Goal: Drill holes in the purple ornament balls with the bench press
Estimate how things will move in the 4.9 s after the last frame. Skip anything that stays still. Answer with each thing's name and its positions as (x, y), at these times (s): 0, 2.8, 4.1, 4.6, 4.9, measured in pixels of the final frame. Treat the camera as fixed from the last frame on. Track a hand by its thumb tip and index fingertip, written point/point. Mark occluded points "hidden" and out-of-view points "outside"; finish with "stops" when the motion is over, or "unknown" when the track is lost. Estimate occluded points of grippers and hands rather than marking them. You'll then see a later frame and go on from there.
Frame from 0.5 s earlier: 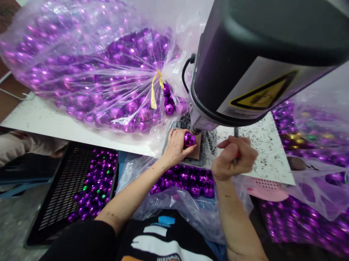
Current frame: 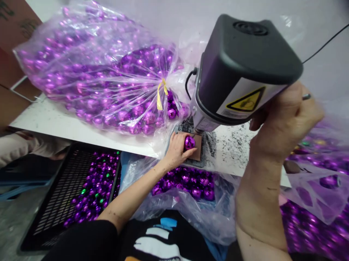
purple ornament ball: (172, 113) (179, 145) (191, 143) stops
drill press lever with red grip: (289, 104) hidden (285, 105) (268, 135) (250, 147)
left hand: (195, 149)/(191, 137) (186, 152)/(181, 136) (196, 148)/(190, 135) (196, 145)/(190, 136) (196, 145)/(190, 136)

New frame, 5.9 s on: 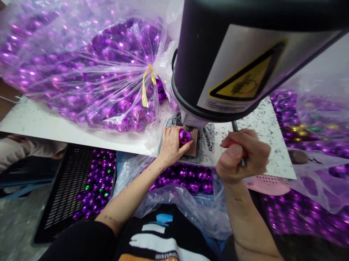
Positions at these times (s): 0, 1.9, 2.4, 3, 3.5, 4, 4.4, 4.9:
purple ornament ball: hidden hidden (160, 109) (159, 135) (180, 136) (182, 134) (177, 131) (185, 136)
drill press lever with red grip: (240, 149) hidden hidden hidden (299, 58) (300, 57) (304, 54) (299, 56)
left hand: (190, 140)/(184, 131) (167, 116)/(171, 110) (164, 113)/(159, 100) (153, 131)/(165, 127) (183, 142)/(181, 126) (186, 140)/(182, 126) (181, 133)/(178, 125) (190, 142)/(186, 129)

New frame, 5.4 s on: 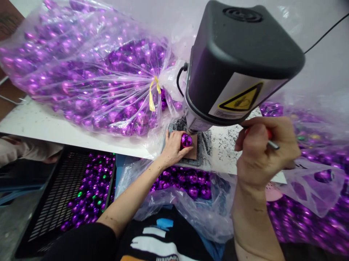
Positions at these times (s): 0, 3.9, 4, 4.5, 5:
purple ornament ball: hidden (161, 138) (167, 143) (175, 141) (185, 140)
drill press lever with red grip: (262, 136) (279, 92) (280, 91) stops
left hand: (191, 146)/(187, 136) (158, 134)/(164, 126) (159, 136)/(168, 133) (179, 145)/(176, 133) (187, 145)/(187, 133)
right hand: (257, 123)/(243, 127) (284, 69)/(259, 99) (285, 65)/(259, 97) (287, 66)/(254, 94) (286, 69)/(255, 94)

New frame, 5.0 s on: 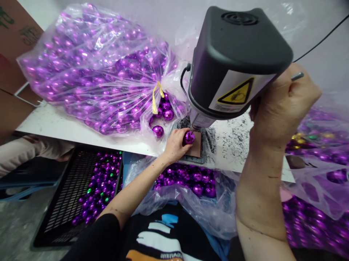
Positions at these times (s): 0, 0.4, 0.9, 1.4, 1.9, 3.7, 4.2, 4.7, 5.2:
purple ornament ball: (158, 131) (158, 131) (158, 131) (158, 131) (158, 131) (172, 136) (178, 137) (187, 138) (189, 138)
drill press lever with red grip: (281, 86) (283, 85) (283, 87) (249, 139) (241, 142) hidden hidden (281, 82) (283, 81)
left hand: (190, 143)/(190, 131) (196, 142)/(190, 131) (196, 143)/(191, 132) (195, 143)/(191, 133) (196, 143)/(191, 133) (170, 138)/(174, 128) (185, 141)/(179, 130) (191, 143)/(190, 132) (196, 143)/(191, 132)
right hand: (282, 65)/(255, 90) (286, 65)/(258, 91) (285, 64)/(265, 97) (244, 129)/(237, 126) (233, 137)/(232, 128) unknown

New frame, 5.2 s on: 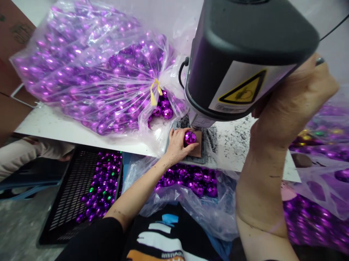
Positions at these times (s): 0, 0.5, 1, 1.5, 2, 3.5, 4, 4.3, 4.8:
purple ornament ball: hidden hidden hidden hidden hidden (168, 126) (167, 136) (167, 137) (169, 134)
drill press lever with red grip: (297, 75) (275, 123) (251, 144) (244, 145) (231, 142) (292, 86) (291, 89) (292, 91) (290, 95)
left hand: (197, 143)/(192, 132) (196, 143)/(191, 134) (196, 143)/(190, 134) (196, 143)/(190, 134) (196, 143)/(190, 134) (161, 121)/(168, 117) (162, 128)/(175, 130) (162, 130)/(175, 130) (160, 129)/(173, 128)
right hand: (313, 40)/(264, 82) (281, 104)/(255, 114) (240, 137)/(238, 128) (236, 141)/(235, 133) (227, 143)/(226, 135) (311, 48)/(264, 91) (310, 54)/(264, 91) (317, 55)/(264, 95) (315, 57)/(270, 98)

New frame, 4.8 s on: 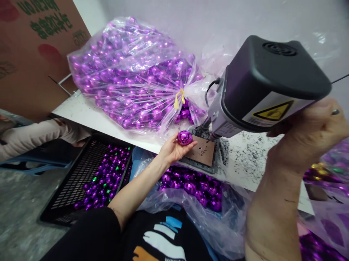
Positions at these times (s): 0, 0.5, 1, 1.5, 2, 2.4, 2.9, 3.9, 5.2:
purple ornament ball: (184, 138) (181, 140) (183, 140) (199, 144) (202, 144) (203, 145) (202, 146) (203, 146) hidden
drill press lever with red grip: (311, 119) (312, 118) (312, 118) (313, 117) (313, 117) (310, 116) (270, 154) (251, 155) hidden
left hand: (177, 132)/(189, 133) (175, 134)/(190, 135) (177, 135)/(189, 135) (204, 151)/(200, 137) (208, 151)/(203, 139) (208, 151)/(204, 140) (207, 151)/(204, 141) (208, 152)/(204, 141) (189, 122)/(187, 117)
right hand: (333, 95)/(291, 119) (336, 95)/(289, 117) (335, 96)/(289, 116) (334, 98)/(288, 116) (329, 99)/(286, 118) (324, 104)/(289, 123) (263, 148)/(256, 145) (242, 151)/(243, 145) unknown

